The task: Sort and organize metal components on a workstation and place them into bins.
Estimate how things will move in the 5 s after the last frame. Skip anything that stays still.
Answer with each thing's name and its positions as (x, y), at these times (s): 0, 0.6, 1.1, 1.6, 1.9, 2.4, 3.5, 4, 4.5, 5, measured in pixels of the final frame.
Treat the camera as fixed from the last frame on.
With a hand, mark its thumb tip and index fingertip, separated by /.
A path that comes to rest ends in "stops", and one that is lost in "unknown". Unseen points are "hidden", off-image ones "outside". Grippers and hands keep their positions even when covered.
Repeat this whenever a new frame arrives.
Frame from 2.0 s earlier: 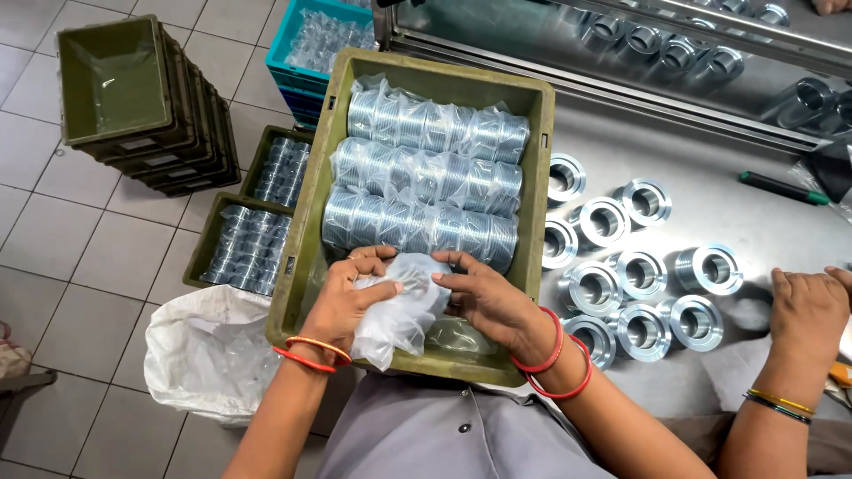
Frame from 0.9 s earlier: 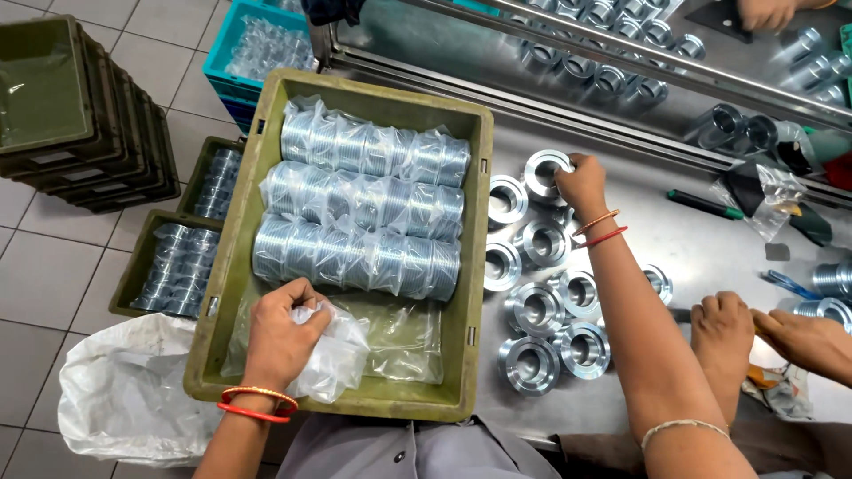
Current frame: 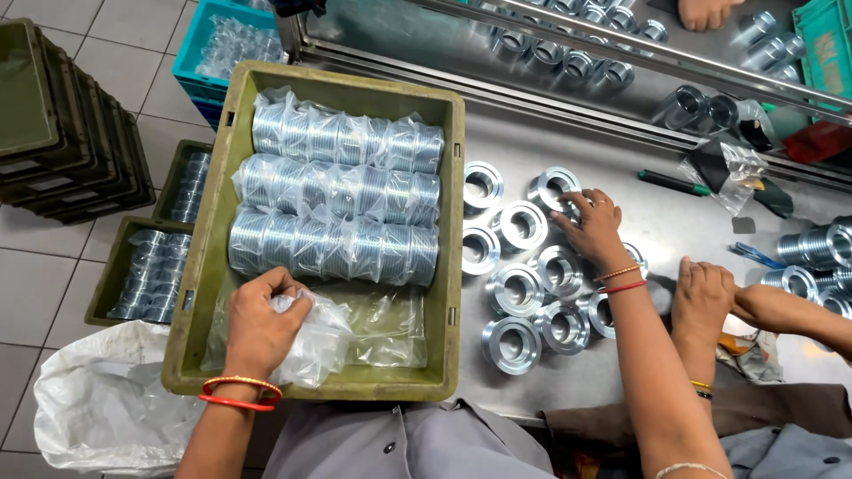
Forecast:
shiny steel pulley: (555, 192) (578, 223) stops
shiny steel pulley: (479, 185) (479, 185) (479, 185) (479, 185) (479, 185) (485, 182) (514, 196) stops
shiny steel pulley: (394, 254) (394, 254) (394, 254) (394, 254) (394, 254) (394, 254) (386, 281) (374, 307) (331, 292) (361, 296)
bunch of clear plastic bags: (313, 337) (312, 343) (316, 339) (314, 344) (312, 341) (315, 339) (320, 343) (330, 359) (309, 353) (320, 357)
left hand: (305, 298)/(288, 302) (336, 307)/(295, 307) (343, 308)/(311, 295) (343, 330)/(319, 299) (313, 320)/(305, 305) (307, 315)/(305, 308) (338, 299)/(307, 297) (369, 333)/(352, 307) (302, 272)/(334, 276) (337, 288)/(328, 306)
right hand: (550, 217)/(559, 199) (569, 241)/(580, 228) (469, 280)/(479, 258) (483, 299)/(491, 273) (488, 300)/(494, 280) (484, 202)/(487, 193) (426, 320)/(390, 300) (386, 343)/(361, 307) (355, 290)/(368, 288) (355, 305)/(359, 285)

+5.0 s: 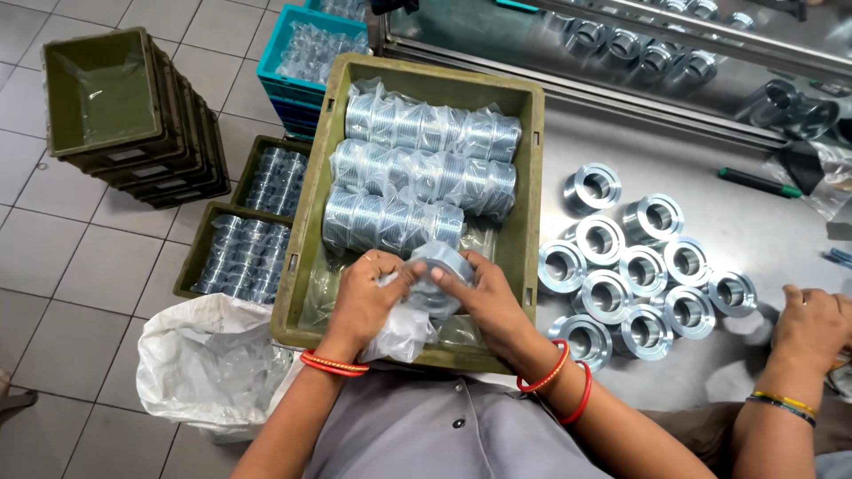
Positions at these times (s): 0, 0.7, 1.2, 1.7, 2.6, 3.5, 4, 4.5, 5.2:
shiny steel pulley: (438, 275) (424, 281) (452, 271) (563, 200) (552, 197) stops
shiny steel pulley: (493, 243) (493, 243) (493, 243) (493, 243) (493, 243) (449, 310) (423, 316) (638, 163) (637, 170)
bunch of clear plastic bags: (398, 329) (403, 327) (380, 299) (383, 303) (397, 320) (405, 308) (381, 289) (389, 298) (390, 312)
left hand: (417, 266)/(406, 283) (406, 269)/(403, 271) (346, 248)/(364, 263) (365, 276)/(349, 279) (389, 277)/(393, 276) (411, 270)/(406, 272) (370, 246)/(343, 274) (366, 278)/(358, 274) (379, 280)/(382, 268)
right hand: (433, 283)/(434, 266) (425, 308)/(430, 259) (459, 289)/(455, 262) (551, 211)/(558, 209) (472, 256)/(472, 255) (459, 300)/(445, 291) (445, 321)/(452, 318) (639, 168)/(630, 173) (542, 191)/(545, 172)

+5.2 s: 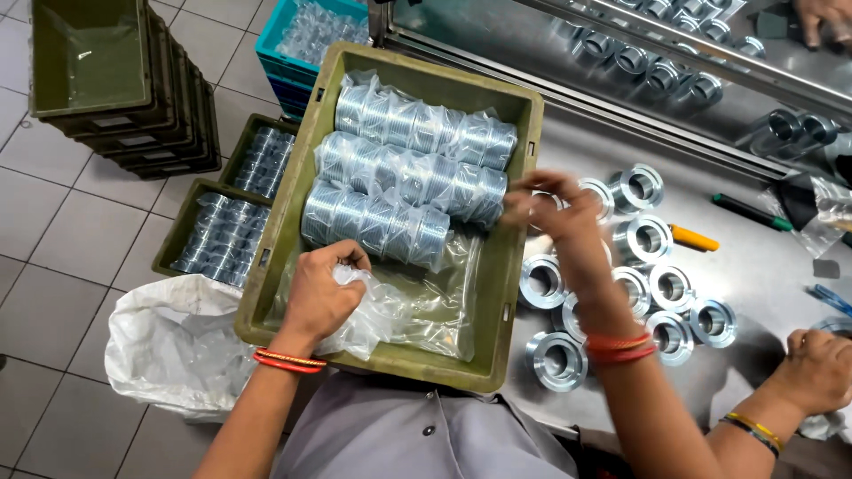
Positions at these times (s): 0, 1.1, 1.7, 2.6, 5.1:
shiny steel pulley: (431, 238) (404, 288) (408, 279) (581, 143) hidden
bunch of clear plastic bags: (366, 313) (366, 331) (361, 304) (356, 289) (206, 340)
left hand: (357, 279)/(362, 267) (392, 280)/(396, 292) (362, 261)/(365, 272) (342, 242)/(340, 245) (184, 339)/(155, 360)
right hand: (534, 200)/(539, 181) (405, 306)/(419, 255) (406, 302)/(410, 281) (602, 136)/(602, 122) unknown

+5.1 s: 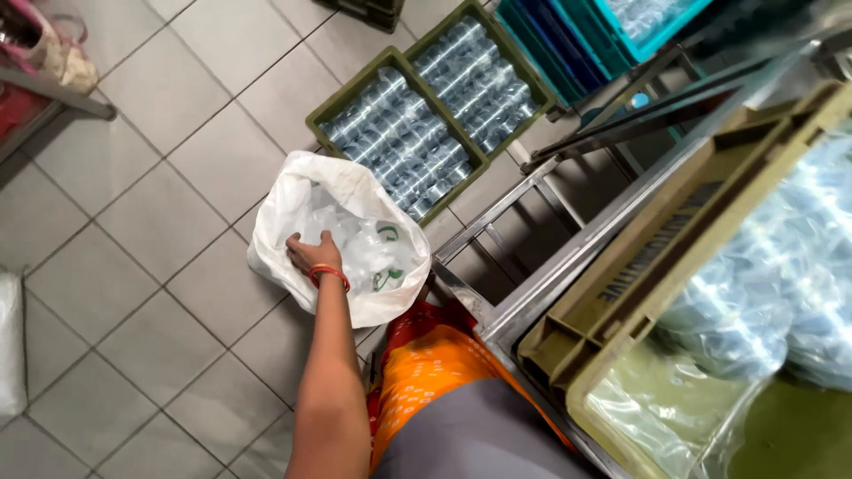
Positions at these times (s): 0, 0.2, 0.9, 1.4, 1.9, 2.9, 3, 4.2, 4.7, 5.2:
shiny steel pulley: hidden hidden (758, 402) (806, 459) (773, 438) outside outside outside stops
shiny steel pulley: (712, 316) (712, 316) (712, 316) (712, 316) (712, 316) (712, 316) (712, 316) (806, 413) (848, 443) outside
bunch of clear plastic bags: hidden hidden hidden (775, 423) (739, 400) (780, 389) (779, 373) (732, 397) (735, 361) (813, 395)
left hand: (328, 232)/(294, 238) (332, 228)/(307, 225) (783, 424)/(748, 396) (789, 427)/(772, 405) (751, 386)/(733, 380) (782, 396)/(808, 377) (796, 383)/(803, 357) (813, 372)/(781, 373) (746, 338)/(751, 313) (835, 367)/(842, 340)

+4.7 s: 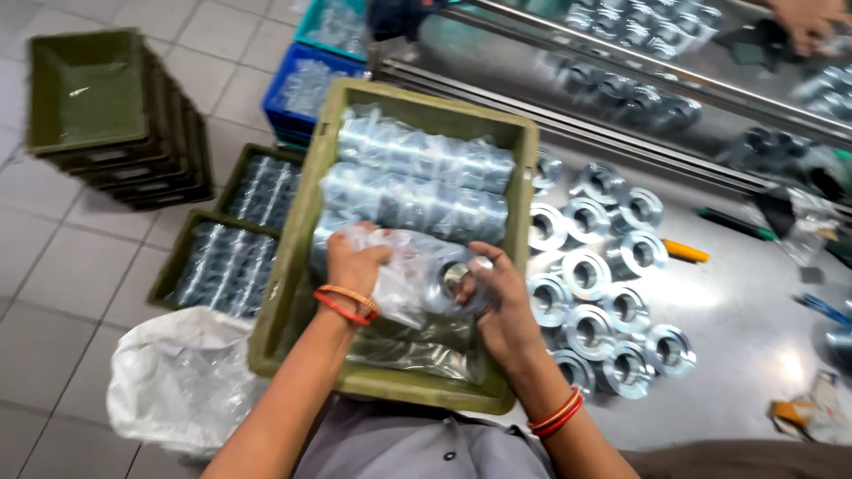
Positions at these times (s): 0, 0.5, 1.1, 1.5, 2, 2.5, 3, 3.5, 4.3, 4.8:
shiny steel pulley: (459, 281) (693, 280) (682, 301) (791, 310) stops
shiny steel pulley: (359, 249) (359, 249) (359, 249) (359, 249) (358, 250) (392, 267) (415, 284) (421, 291) (687, 300) (668, 300)
bunch of clear plastic bags: (402, 275) (401, 267) (347, 276) (276, 293) (278, 300) (351, 316) (383, 311) (357, 286) (360, 285) (309, 272)
left hand: (394, 257)/(386, 240) (397, 243)/(376, 227) (348, 268)/(341, 261) (266, 272)/(280, 261) (276, 277)/(271, 275) (377, 253)/(362, 282) (395, 268)/(390, 280) (342, 240)/(346, 258) (367, 256)/(340, 270) (305, 261)/(285, 257)
right hand: (485, 263)/(475, 247) (676, 288)/(698, 258) (696, 298)/(710, 290) (677, 275)/(686, 263) (345, 257)/(360, 257) (389, 294)/(385, 280) (406, 310)/(408, 281) (423, 312)/(429, 288) (713, 305)/(730, 298) (680, 297)/(689, 288)

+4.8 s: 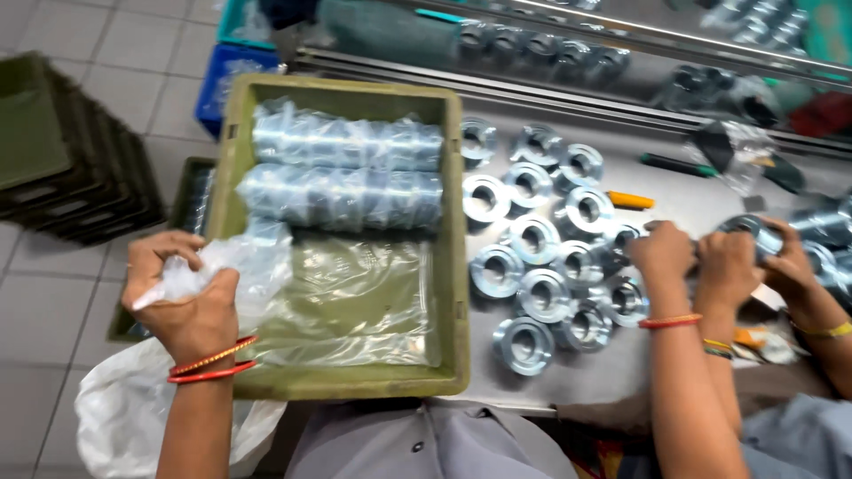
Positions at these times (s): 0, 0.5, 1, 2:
shiny steel pulley: (268, 239) (271, 249) (328, 252) (421, 259)
bunch of clear plastic bags: (233, 277) (169, 328) (290, 331) (320, 267)
left hand: (226, 266)/(202, 265) (151, 311)/(139, 291) (303, 255)/(299, 279) (281, 233)/(296, 235)
right hand: (631, 241)/(639, 230) (276, 251)/(285, 250) (324, 279)/(323, 264) (431, 275)/(443, 246)

